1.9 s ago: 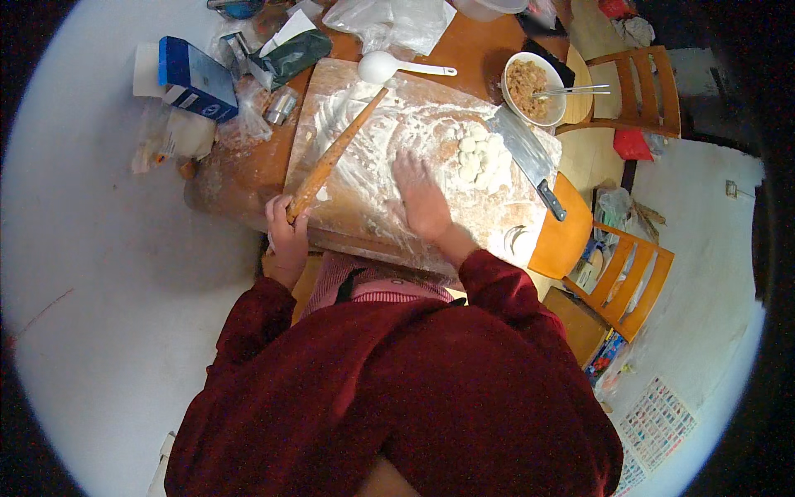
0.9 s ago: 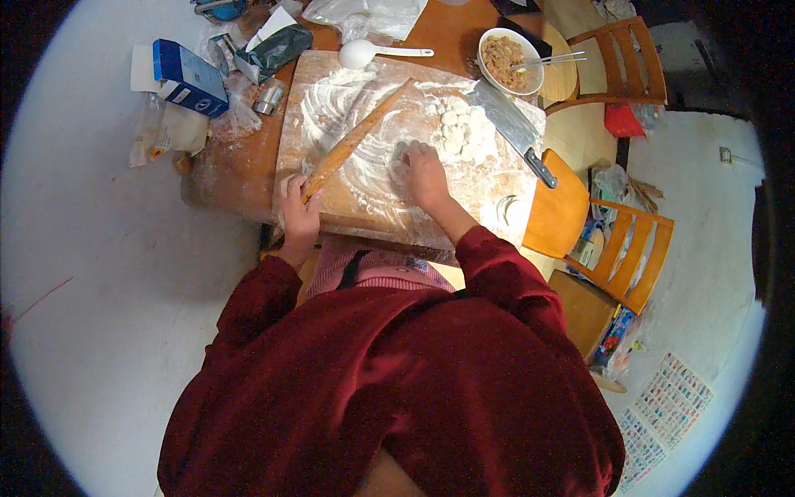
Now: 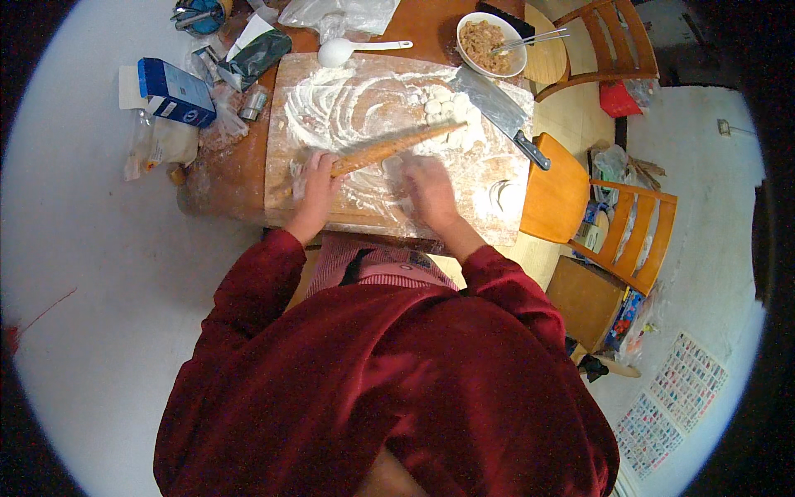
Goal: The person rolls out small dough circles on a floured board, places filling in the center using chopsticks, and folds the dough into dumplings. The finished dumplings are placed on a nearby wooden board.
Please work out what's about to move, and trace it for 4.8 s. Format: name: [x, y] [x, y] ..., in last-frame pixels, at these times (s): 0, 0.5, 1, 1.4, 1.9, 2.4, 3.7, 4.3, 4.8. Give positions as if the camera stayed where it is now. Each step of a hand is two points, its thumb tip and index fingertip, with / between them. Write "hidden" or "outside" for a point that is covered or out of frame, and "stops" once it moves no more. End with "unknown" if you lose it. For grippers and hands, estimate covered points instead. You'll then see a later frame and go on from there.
wooden rolling pin: [388, 145] [389, 154] [386, 175] [390, 170] [387, 155] [386, 176] [368, 153] [352, 138] [364, 134]
round dumpling wrapper: [393, 154] [393, 158] [392, 162] [392, 162] [392, 162] [392, 162] [501, 196] [506, 193] [506, 193]
left hand: [341, 178]/[334, 158] [378, 154]/[359, 112] [367, 184]/[356, 143] [375, 178]/[356, 137] [379, 160]/[357, 117] [361, 186]/[357, 160] [317, 195]/[310, 178] [317, 188]/[306, 175] [326, 183]/[315, 170]
right hand: [405, 181]/[405, 163] [411, 164]/[434, 130] [408, 190]/[428, 154] [413, 189]/[430, 147] [417, 174]/[437, 135] [412, 195]/[426, 162] [514, 188]/[515, 180] [424, 157]/[421, 143] [389, 132]/[398, 102]

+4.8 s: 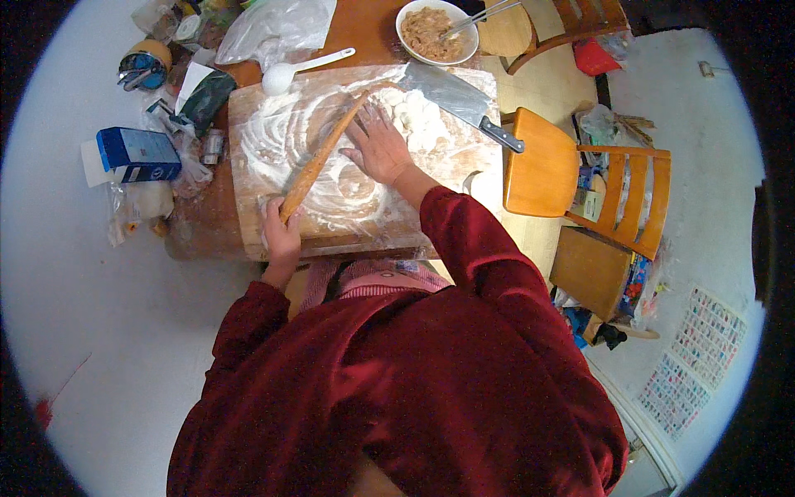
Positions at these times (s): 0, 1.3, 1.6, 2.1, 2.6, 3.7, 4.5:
wooden rolling pin: [320, 157] [326, 142] [324, 136] [322, 144] [317, 155] stops
round dumpling wrapper: [482, 185] [482, 185] [478, 183] [471, 179] [472, 190] [456, 156] [456, 164]
stack of round dough wrappers: [482, 188] [482, 188] [476, 185] [470, 181] [472, 193] [457, 158] [459, 163]
left hand: [297, 210]/[283, 199] [297, 192]/[287, 182] [296, 186]/[283, 172] [301, 208]/[285, 190] [365, 216]/[354, 195] [461, 218]/[442, 208] [442, 223]/[432, 223]
right hand: [347, 148]/[349, 115] [426, 168]/[424, 152] [478, 186]/[491, 173] [463, 183]/[483, 169] [475, 194]/[482, 177] [453, 151]/[444, 138] [457, 144]/[444, 140]

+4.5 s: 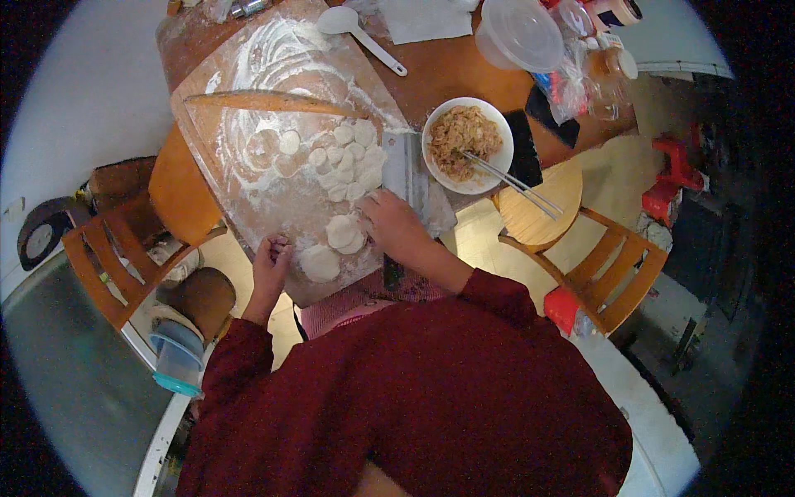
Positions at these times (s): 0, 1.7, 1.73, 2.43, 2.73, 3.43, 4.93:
cleaver with black handle: [400, 186] [400, 186] [400, 186] [391, 201] [395, 196] [395, 197] [264, 213]
pair of metal chopsticks: [513, 183] [513, 183] [513, 183] [513, 183] [513, 183] [513, 183] [530, 193]
floured wooden cutting board: [298, 152] [298, 152] [307, 150] [334, 184] stops
left hand: [288, 249]/[285, 240] [229, 241]/[247, 226] [230, 241]/[247, 227] [386, 265]/[368, 260] [393, 256]/[380, 251] [384, 257]/[375, 244] [336, 221]/[344, 204]
right hand: [361, 223]/[359, 209] [478, 214]/[471, 205] [481, 204]/[474, 197] [480, 169]/[489, 141] [475, 175]/[481, 149] [492, 147]/[480, 142] [535, 161]/[516, 159]

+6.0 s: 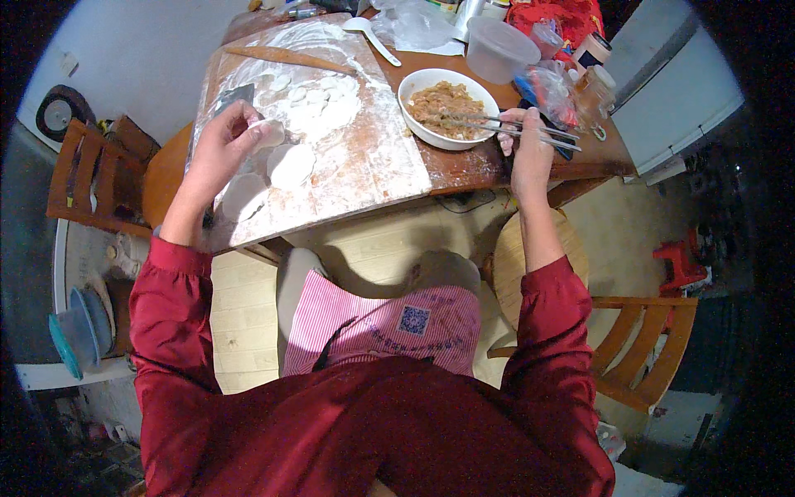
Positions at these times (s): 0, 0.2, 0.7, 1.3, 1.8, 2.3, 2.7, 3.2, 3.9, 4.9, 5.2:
pair of metal chopsticks: [513, 128] [503, 121] [500, 114] [487, 99] [497, 113] [491, 131] [438, 175] [479, 134] [471, 158] [507, 141] [505, 145]
round dumpling wrapper: [266, 133] [302, 149] [383, 133] [379, 127] [384, 127] [391, 119] [390, 121] [386, 129] [390, 161] [382, 191] [442, 338]
left hand: [265, 127]/[253, 132] [285, 132]/[294, 136] [360, 125]/[374, 120] [365, 121]/[371, 111] [371, 120]/[375, 109] [382, 115]/[386, 103] [372, 110]/[380, 106] [360, 115]/[379, 109] [353, 142]/[380, 137] [345, 164]/[379, 162] [297, 304]/[459, 302]
right hand: [529, 109]/[502, 117] [518, 103]/[491, 116] [519, 95]/[487, 106] [493, 76]/[472, 99] [517, 93]/[488, 109] [513, 119]/[483, 129] [424, 193]/[429, 178] [525, 123]/[491, 132] [530, 144]/[500, 153] [516, 126]/[498, 130] [500, 175]/[501, 167]

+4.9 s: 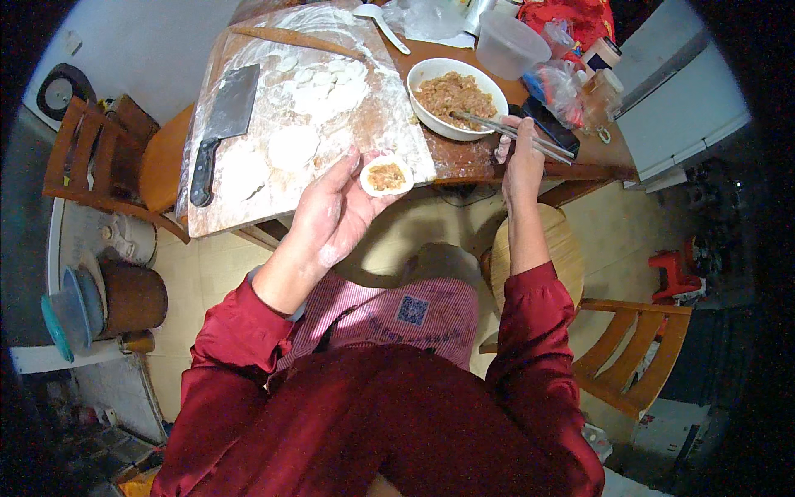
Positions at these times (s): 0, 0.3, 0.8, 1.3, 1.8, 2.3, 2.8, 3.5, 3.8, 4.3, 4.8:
round dumpling wrapper: [386, 176] [438, 322] [409, 289] [369, 248] [359, 252] [354, 243] [355, 229] [357, 231] [359, 232] stops
left hand: [351, 146]/[385, 146] [303, 283]/[466, 290] [318, 262]/[405, 252] [325, 211]/[375, 222] [379, 262]/[380, 217] [368, 255]/[358, 209] [351, 239]/[348, 209] [358, 242]/[354, 213] [361, 243]/[359, 215] [367, 245]/[361, 202] [374, 251]/[374, 227]
right hand: [524, 121]/[505, 124] [505, 168]/[506, 161] [460, 262]/[485, 241] [397, 262]/[401, 251] [378, 246]/[374, 236] [374, 239]/[374, 227] [377, 241]/[380, 227] [381, 238]/[385, 230] [383, 235]/[388, 228] [381, 238]/[380, 227] [381, 238]/[381, 227]

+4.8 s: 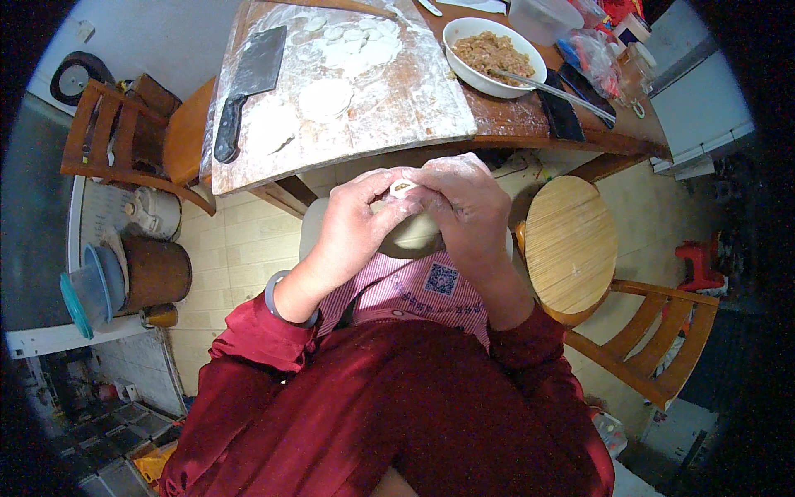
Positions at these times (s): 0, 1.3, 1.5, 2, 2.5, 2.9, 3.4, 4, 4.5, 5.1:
round dumpling wrapper: [402, 188] [403, 192] [404, 192] [406, 188] [400, 179] [397, 170] [405, 171] [413, 181] [540, 193] [602, 264]
left hand: [413, 204]/[413, 180] [403, 193]/[417, 184] [400, 187]/[414, 179] [390, 177]/[411, 170] [379, 175]/[397, 161] [386, 181]/[398, 157] [389, 189]/[390, 154] [404, 195]/[421, 155] [449, 218]/[450, 180] [518, 218]/[511, 212]
right hand: [422, 188]/[422, 176] [418, 176]/[413, 175] [416, 172]/[414, 167] [424, 170]/[422, 165] [425, 169]/[426, 168] [424, 172]/[422, 176] [414, 177]/[420, 145] [408, 191]/[417, 155] [539, 198]/[548, 185] [602, 265]/[601, 269]

